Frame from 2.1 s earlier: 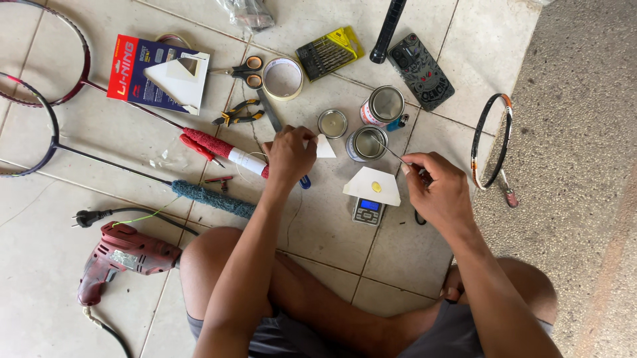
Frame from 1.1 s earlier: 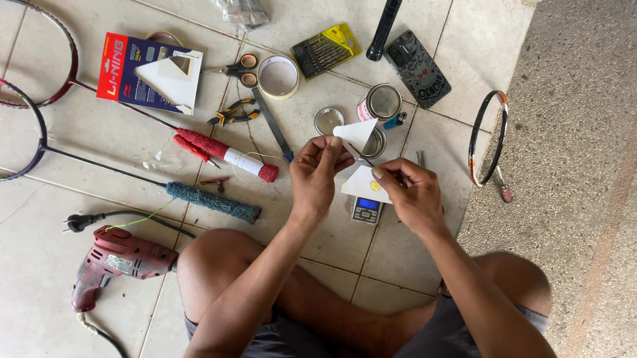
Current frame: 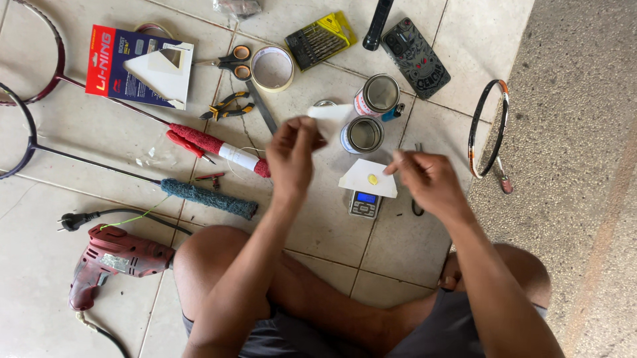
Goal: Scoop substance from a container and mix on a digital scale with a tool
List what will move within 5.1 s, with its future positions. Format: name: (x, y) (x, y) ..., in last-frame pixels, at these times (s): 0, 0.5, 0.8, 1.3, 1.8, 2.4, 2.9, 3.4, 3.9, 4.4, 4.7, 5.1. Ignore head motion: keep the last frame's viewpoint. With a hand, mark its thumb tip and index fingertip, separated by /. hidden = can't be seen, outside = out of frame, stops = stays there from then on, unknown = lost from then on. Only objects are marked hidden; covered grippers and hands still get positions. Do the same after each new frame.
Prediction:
thin metal mixing rod: (390, 157) (412, 137) (391, 142) (382, 152) (391, 160) (401, 144) (404, 149) (401, 182) (400, 186) (397, 188) (395, 188) (391, 188)
small white triangular card: (330, 119) (316, 141) stops
open tin can with blue and white label: (362, 136) (362, 136) (362, 136) (378, 143) (386, 146) (382, 141) stops
left hand: (313, 122)/(318, 125) (294, 139)/(297, 141) (357, 164)/(344, 112) (371, 163)/(373, 123) (379, 164)/(384, 126) (387, 163)/(377, 118) (364, 119)/(334, 96) (359, 110)/(332, 93) (353, 107)/(329, 95) (348, 107)/(327, 98) (337, 102)/(314, 98) (330, 111)/(305, 125)
right hand: (400, 157)/(389, 176) (427, 147)/(426, 143) (416, 152)/(408, 151) (402, 161)/(394, 157) (408, 162)/(402, 158) (420, 163)/(420, 154) (424, 164)/(420, 166) (428, 190)/(427, 196) (423, 193)/(425, 200) (420, 195)/(429, 202) (420, 197)/(430, 205) (413, 196)/(423, 207)

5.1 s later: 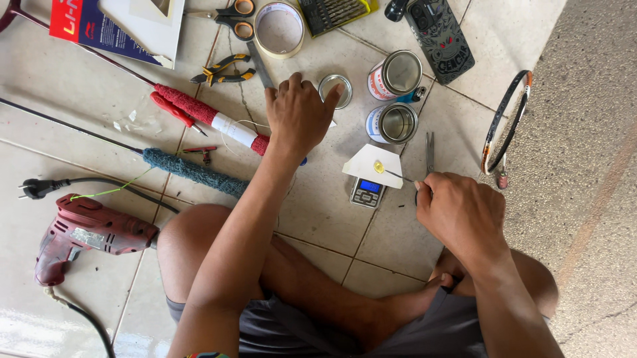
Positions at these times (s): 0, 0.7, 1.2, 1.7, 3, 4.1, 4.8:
thin metal mixing rod: (400, 176) (402, 176) (401, 176) (400, 175) (409, 177) (414, 177) (418, 178)
left hand: (341, 84)/(309, 96) (338, 86)/(310, 106) (339, 87)/(310, 107) (340, 88)/(310, 105) (334, 126)/(308, 101) (342, 129)/(306, 84) (334, 120)/(307, 88)
right hand: (424, 187)/(432, 199) (427, 188)/(435, 201) (428, 188)/(436, 201) (426, 187)/(435, 200) (432, 188)/(440, 206) (436, 194)/(441, 208) (442, 192)/(442, 207)

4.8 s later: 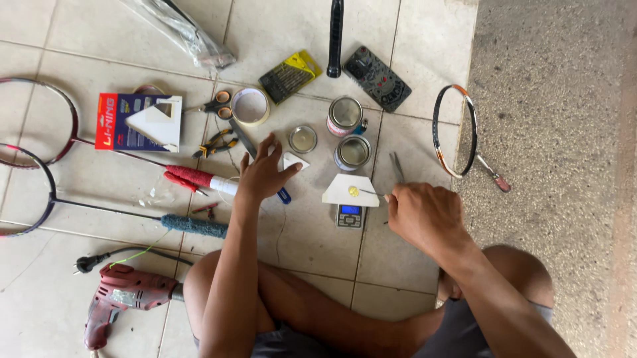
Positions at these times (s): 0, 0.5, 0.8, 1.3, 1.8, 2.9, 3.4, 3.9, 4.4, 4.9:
thin metal mixing rod: (374, 193) (373, 194) (373, 194) (371, 193) (373, 193) (361, 152) (371, 152) (380, 159) (376, 185) (376, 190)
left hand: (303, 164)/(280, 145) (294, 146)/(280, 146) (293, 144)/(278, 144) (290, 141)/(278, 144) (289, 140)/(278, 144) stops
right hand: (395, 199)/(403, 213) (397, 199)/(405, 213) (401, 202)/(408, 215) (399, 201)/(407, 215) (399, 200)/(408, 215) (380, 163)/(378, 163) (394, 166)/(389, 162) (393, 165)/(390, 170) (399, 189)/(399, 188) (397, 193)/(399, 193)

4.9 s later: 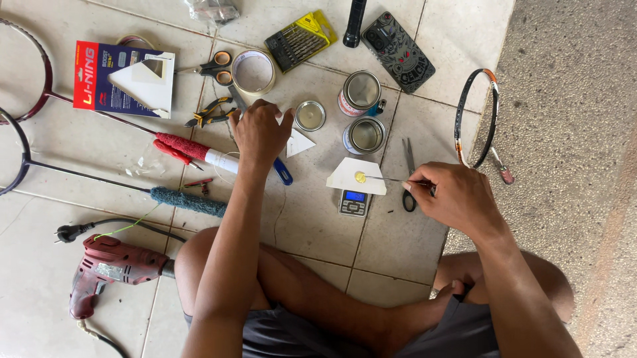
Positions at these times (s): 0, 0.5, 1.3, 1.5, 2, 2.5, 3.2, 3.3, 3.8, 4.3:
right hand: (412, 185)/(413, 185) (414, 187)/(416, 188) (408, 189)/(410, 196) stops

